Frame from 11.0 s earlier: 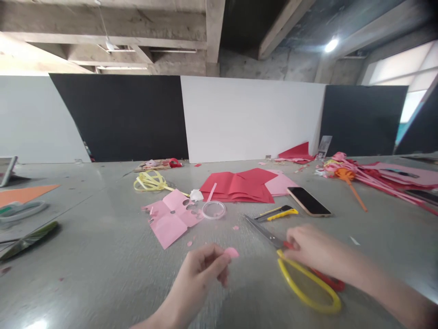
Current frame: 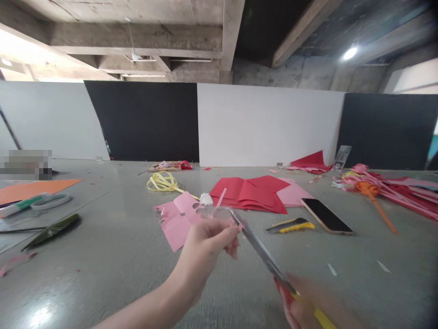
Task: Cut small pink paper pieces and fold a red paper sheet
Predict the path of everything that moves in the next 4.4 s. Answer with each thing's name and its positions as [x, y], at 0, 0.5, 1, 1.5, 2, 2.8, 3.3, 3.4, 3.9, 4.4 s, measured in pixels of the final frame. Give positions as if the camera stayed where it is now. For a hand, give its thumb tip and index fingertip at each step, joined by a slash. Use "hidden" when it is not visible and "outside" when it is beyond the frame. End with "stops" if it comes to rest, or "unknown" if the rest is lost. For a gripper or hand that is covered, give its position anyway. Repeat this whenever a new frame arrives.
red and yellow scissors: hidden hidden [289, 263] [291, 254] [290, 255] [300, 259] stops
small round pink paper piece: [240, 228] [240, 228] [246, 261] [246, 261] [245, 261] [267, 288] [266, 285] [265, 281] stops
left hand: [238, 226]/[238, 245] [239, 228]/[239, 244] [235, 230]/[236, 242] [220, 246]/[238, 237] [243, 263]/[248, 270] [263, 284]/[260, 274] [266, 280]/[264, 291] [267, 278]/[264, 288] [266, 280]/[263, 294] [266, 278]/[266, 294]

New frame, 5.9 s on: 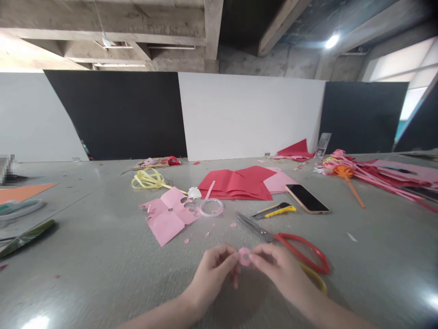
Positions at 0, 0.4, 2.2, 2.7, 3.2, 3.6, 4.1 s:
small round pink paper piece: [245, 257] [235, 242] hidden [211, 214] [212, 213] stops
left hand: [243, 251]/[241, 267] [233, 239]/[229, 255] unknown
right hand: [249, 253]/[248, 266] [254, 246]/[250, 263] [216, 212]/[219, 212] [217, 199]/[215, 202] [220, 202]/[217, 206] [224, 211]/[221, 212] [276, 256]/[277, 247]

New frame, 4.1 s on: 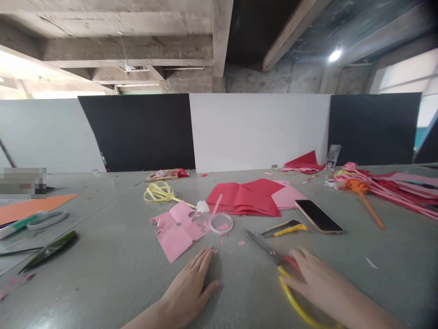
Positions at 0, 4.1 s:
red and yellow scissors: [284, 263] [272, 205]
left hand: [214, 280]/[215, 249] [253, 310]/[253, 319]
right hand: [288, 280]/[289, 269] [279, 294]/[269, 304]

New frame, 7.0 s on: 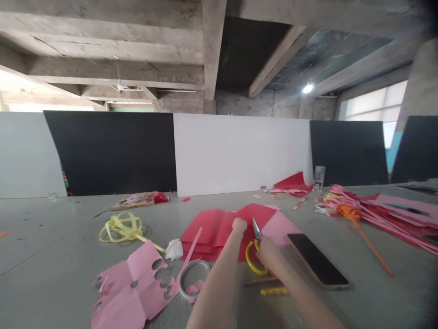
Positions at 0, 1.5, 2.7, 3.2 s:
red and yellow scissors: [260, 247] [261, 246] [262, 249] [250, 250]
small red paper sheet: [253, 218] [215, 195] [270, 232] [274, 234]
left hand: [255, 222]/[253, 218] [208, 218]/[208, 209] unknown
right hand: [256, 250]/[258, 245] [254, 247]/[256, 243] [270, 230]/[275, 230] [246, 254]/[249, 248]

